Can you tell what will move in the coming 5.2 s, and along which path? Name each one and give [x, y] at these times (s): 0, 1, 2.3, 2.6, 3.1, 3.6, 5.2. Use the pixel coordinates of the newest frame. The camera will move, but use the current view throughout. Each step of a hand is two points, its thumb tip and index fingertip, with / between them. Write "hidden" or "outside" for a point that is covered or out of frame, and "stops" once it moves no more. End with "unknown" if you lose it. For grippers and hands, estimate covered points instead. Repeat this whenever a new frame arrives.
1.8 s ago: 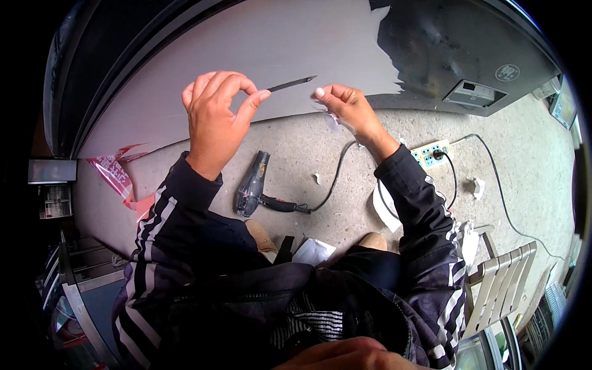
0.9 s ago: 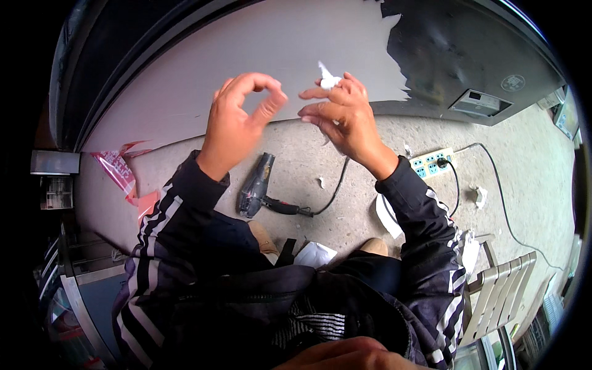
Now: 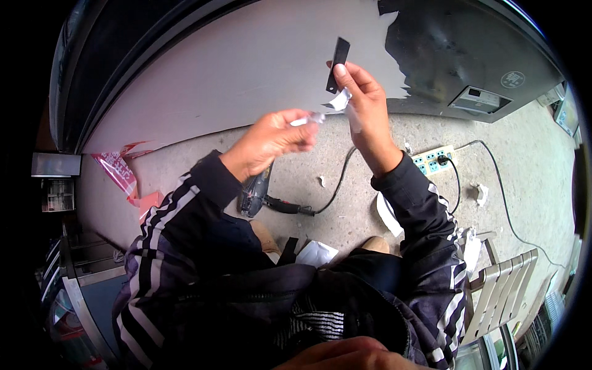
black utility knife blade: [338, 65] [353, 60] [330, 71] [334, 68] [336, 73] [328, 79] [337, 69]
crumpled white sticker scrap: [309, 119] [274, 101] [284, 130] [288, 100] [272, 110] [279, 102] [301, 135]
white sticker strip: [339, 100] [367, 139] stops
left hand: [313, 122]/[317, 121] [277, 81]/[275, 107] [282, 128]/[285, 119] [282, 124]/[294, 99] [279, 95]/[289, 86] [275, 84]/[299, 91] [285, 141]/[292, 127]
right hand: [334, 67]/[325, 65] [354, 66]/[345, 60] [334, 78]/[325, 74] [338, 77]/[331, 72] [339, 79]/[329, 77] [332, 84]/[323, 84] [340, 77]/[332, 78]

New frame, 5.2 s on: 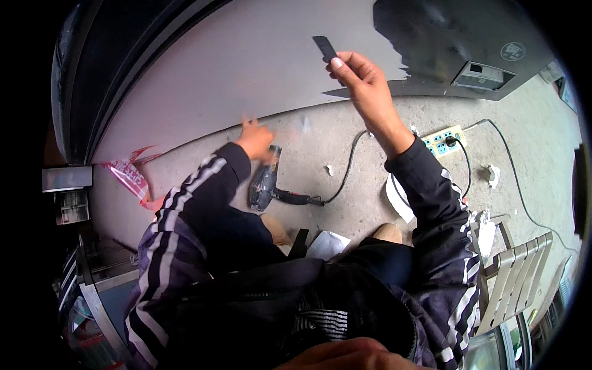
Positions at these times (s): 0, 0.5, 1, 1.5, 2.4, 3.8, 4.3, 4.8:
black utility knife blade: [329, 55] [322, 69] [347, 12] outside outside hidden outside outside
crumpled white sticker scrap: [304, 125] [312, 151] stops
left hand: [288, 132]/[295, 117] [298, 65]/[292, 48] [328, 12]/[316, 7] outside outside outside outside outside
right hand: [333, 63]/[326, 64] [326, 73]/[323, 65] [363, 20]/[373, 17] outside outside outside outside outside

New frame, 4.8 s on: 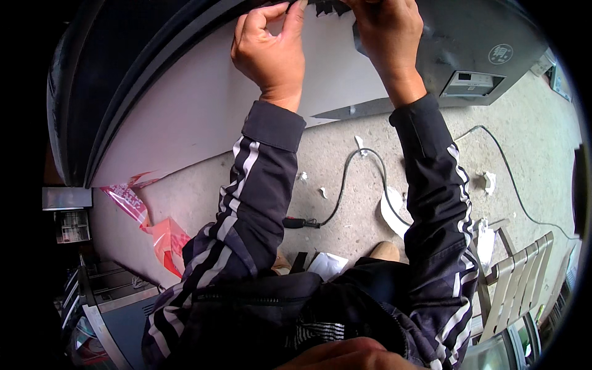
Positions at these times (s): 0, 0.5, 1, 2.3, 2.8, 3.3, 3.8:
black utility knife blade: [325, 18] [329, 22] hidden [342, 17] [346, 19] [350, 22] hidden
left hand: [305, 7]/[286, 11] [311, 28]/[295, 32] [314, 10]/[299, 14] [322, 16]/[307, 17] [336, 7]/[323, 6] [330, 21]/[315, 18] [340, 6]/[326, 5]
right hand: outside [353, 17]/[373, 20] [357, 1]/[381, 5] [364, 18]/[383, 26] [379, 9]/[395, 18] [364, 27]/[378, 31] [377, 13]/[393, 21]

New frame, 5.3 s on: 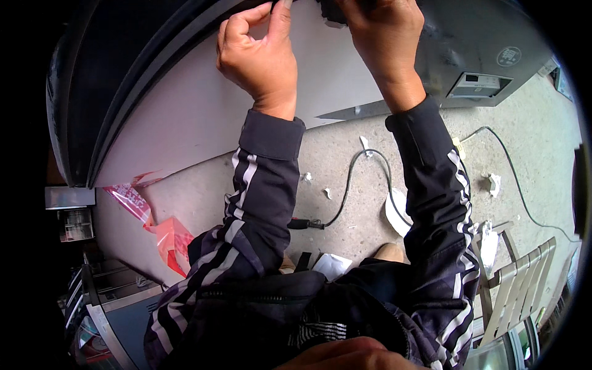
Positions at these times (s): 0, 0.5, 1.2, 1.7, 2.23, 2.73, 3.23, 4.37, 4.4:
black utility knife blade: hidden [322, 14] outside outside outside outside outside outside outside
left hand: [288, 3]/[268, 11] [305, 24]/[286, 31] [293, 6]/[275, 12] [299, 5]/[282, 12] [288, 4]/[269, 10] [291, 6]/[271, 14] [289, 5]/[270, 13] [299, 3]/[279, 9] [299, 4]/[279, 10]
right hand: outside [346, 12]/[364, 12] outside outside outside outside outside outside outside

